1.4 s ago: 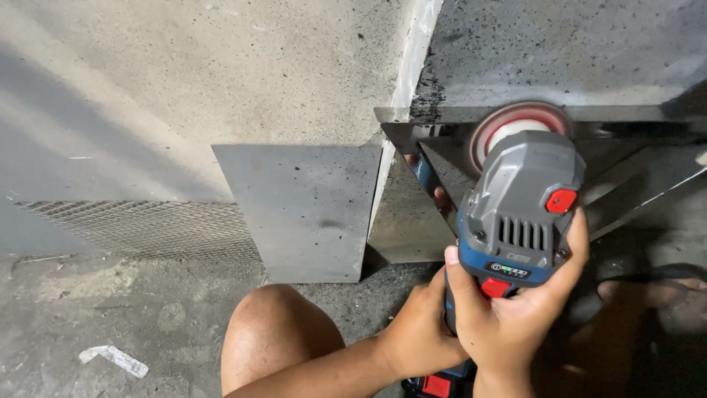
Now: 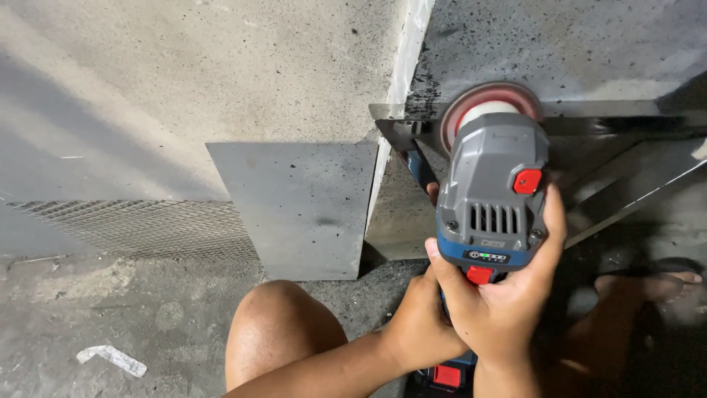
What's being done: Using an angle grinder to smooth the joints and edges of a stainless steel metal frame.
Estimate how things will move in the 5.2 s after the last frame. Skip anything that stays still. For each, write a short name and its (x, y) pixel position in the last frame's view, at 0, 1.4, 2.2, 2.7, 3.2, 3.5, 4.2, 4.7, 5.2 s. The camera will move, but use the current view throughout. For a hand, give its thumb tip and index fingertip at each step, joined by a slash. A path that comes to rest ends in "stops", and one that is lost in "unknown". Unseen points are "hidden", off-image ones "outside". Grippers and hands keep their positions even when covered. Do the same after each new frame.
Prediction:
blue and gray cordless angle grinder: (487, 232) (485, 237) (469, 232) (462, 232) (452, 234) (463, 234) (456, 239) (483, 234) (468, 233)
left hand: (476, 322)/(474, 269) (471, 324)/(467, 275) (466, 324)/(460, 270) (461, 319)/(457, 268) (461, 323)/(458, 271) (465, 325)/(459, 273) (466, 325)/(468, 275) (471, 330)/(464, 274) (466, 323)/(463, 267)
right hand: (435, 252)/(542, 187) (431, 254)/(533, 195) (415, 253)/(517, 193) (410, 256)/(506, 193) (404, 258)/(499, 194) (412, 257)/(506, 191) (411, 259)/(508, 197) (427, 255)/(532, 198) (418, 256)/(516, 193)

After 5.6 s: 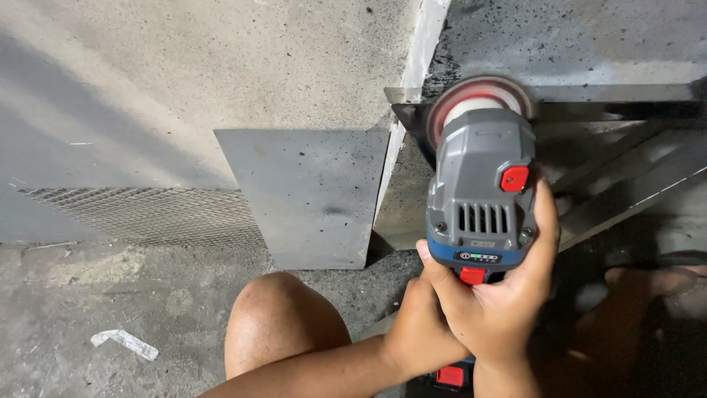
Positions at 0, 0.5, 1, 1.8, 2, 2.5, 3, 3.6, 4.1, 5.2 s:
blue and gray cordless angle grinder: (478, 227) (524, 225) (478, 227) (470, 228) (499, 226) (517, 224) (501, 222) (563, 227) (470, 219) (456, 212)
left hand: (480, 320)/(480, 263) (497, 324)/(486, 262) (486, 323)/(480, 268) (485, 319)/(482, 263) (488, 319)/(480, 265) (499, 320)/(495, 264) (502, 316)/(493, 262) (524, 326)/(517, 261) (483, 319)/(479, 265) (460, 313)/(451, 257)
right hand: (429, 251)/(532, 184) (464, 244)/(579, 183) (430, 249)/(536, 185) (426, 253)/(525, 183) (445, 246)/(554, 184) (462, 243)/(581, 186) (453, 243)/(566, 179) (506, 240)/(637, 187) (424, 241)/(527, 169) (401, 234)/(501, 156)

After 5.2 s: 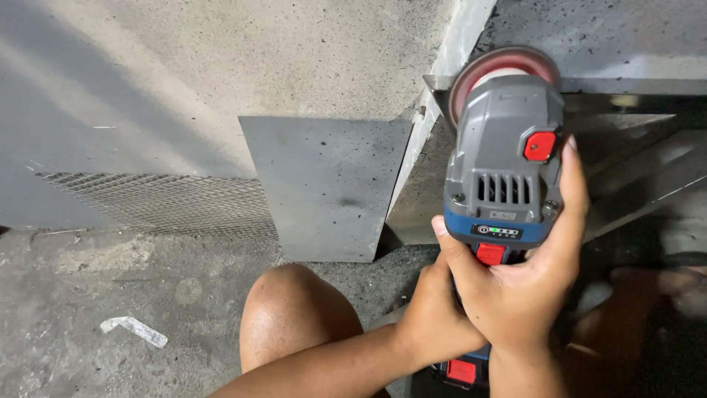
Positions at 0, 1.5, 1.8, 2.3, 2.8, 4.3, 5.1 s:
blue and gray cordless angle grinder: (499, 206) (524, 219) (535, 244) (468, 246) (458, 227) (464, 217) (478, 228)
left hand: (495, 309)/(486, 252) (496, 324)/(486, 265) (473, 343)/(472, 289) (432, 341)/(422, 299) (434, 334)/(423, 284) (443, 320)/(435, 273) (451, 333)/(439, 281)
right hand: (444, 227)/(564, 148) (462, 239)/(591, 175) (505, 285)/(566, 241) (459, 273)/(480, 227) (451, 255)/(467, 213) (462, 243)/(471, 196) (477, 255)/(483, 212)

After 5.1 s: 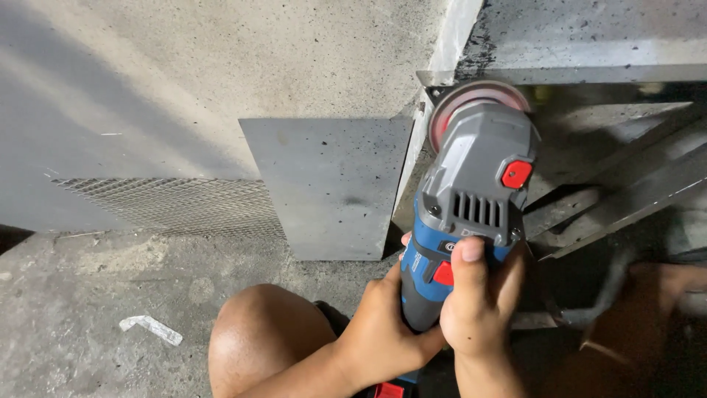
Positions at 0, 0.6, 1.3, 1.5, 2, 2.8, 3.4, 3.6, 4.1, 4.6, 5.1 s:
blue and gray cordless angle grinder: (467, 221) (449, 221) (475, 235) (471, 228) (479, 226) (495, 233) (488, 217) (495, 214) (504, 215) (488, 217) (474, 212)
left hand: (444, 327)/(432, 276) (434, 319)/(423, 266) (446, 337)/(436, 288) (444, 330)/(434, 285) (448, 330)/(436, 283) (464, 332)/(455, 284) (468, 318)/(457, 268) (472, 318)/(461, 266) (479, 314)/(468, 261) (475, 308)/(472, 263) (471, 302)/(471, 254)
right hand: (462, 247)/(470, 204) (443, 262)/(457, 207) (466, 264)/(487, 218) (465, 255)/(478, 216) (473, 255)/(484, 207) (433, 258)/(571, 184) (428, 243)/(547, 157) (433, 240)/(557, 155) (442, 239)/(566, 158) (431, 240)/(557, 154) (419, 239)/(540, 143)

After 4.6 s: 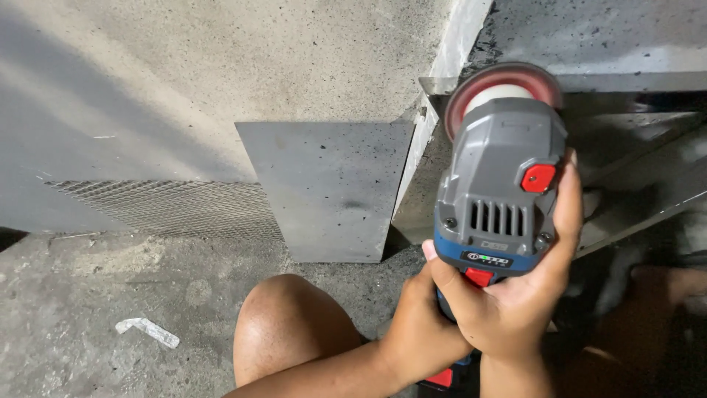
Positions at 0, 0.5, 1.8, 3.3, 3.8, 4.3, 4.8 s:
blue and gray cordless angle grinder: (493, 227) (479, 221) (496, 220) (486, 223) (481, 229) (481, 226) (496, 234)
left hand: (478, 318)/(476, 271) (475, 312)/(475, 263) (482, 315)/(474, 264) (480, 314)/(479, 262) (478, 319)/(476, 267) (477, 318)/(477, 262) (486, 332)/(478, 277)
right hand: (434, 250)/(567, 166) (422, 248)/(550, 154) (437, 245)/(567, 154) (428, 248)/(560, 158) (427, 254)/(550, 163) (426, 251)/(546, 156) (440, 259)/(564, 172)

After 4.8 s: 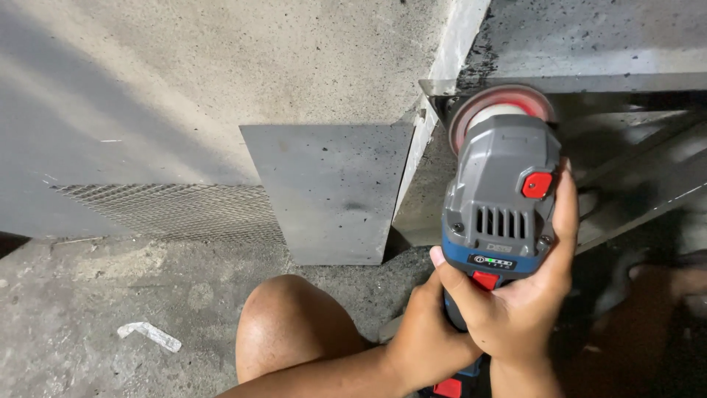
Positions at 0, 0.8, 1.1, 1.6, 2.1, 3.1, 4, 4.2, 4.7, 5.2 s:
blue and gray cordless angle grinder: (495, 232) (494, 224) (479, 215) (492, 230) (478, 224) (488, 266) (484, 254) (497, 266) (482, 264) (532, 309)
left hand: (486, 329)/(477, 275) (485, 324)/(472, 269) (477, 315)/(471, 255) (483, 329)/(472, 276) (478, 319)/(475, 262) (467, 365)/(457, 301) (464, 357)/(452, 299) (461, 366)/(452, 311) (448, 359)/(437, 311) outside/(452, 332)
right hand: (440, 257)/(560, 170) (438, 250)/(559, 159) (426, 243)/(543, 146) (437, 258)/(551, 170) (426, 252)/(542, 156) (483, 291)/(553, 233) (480, 278)/(540, 217) (493, 294)/(556, 237) (480, 294)/(501, 245) (468, 342)/(513, 289)

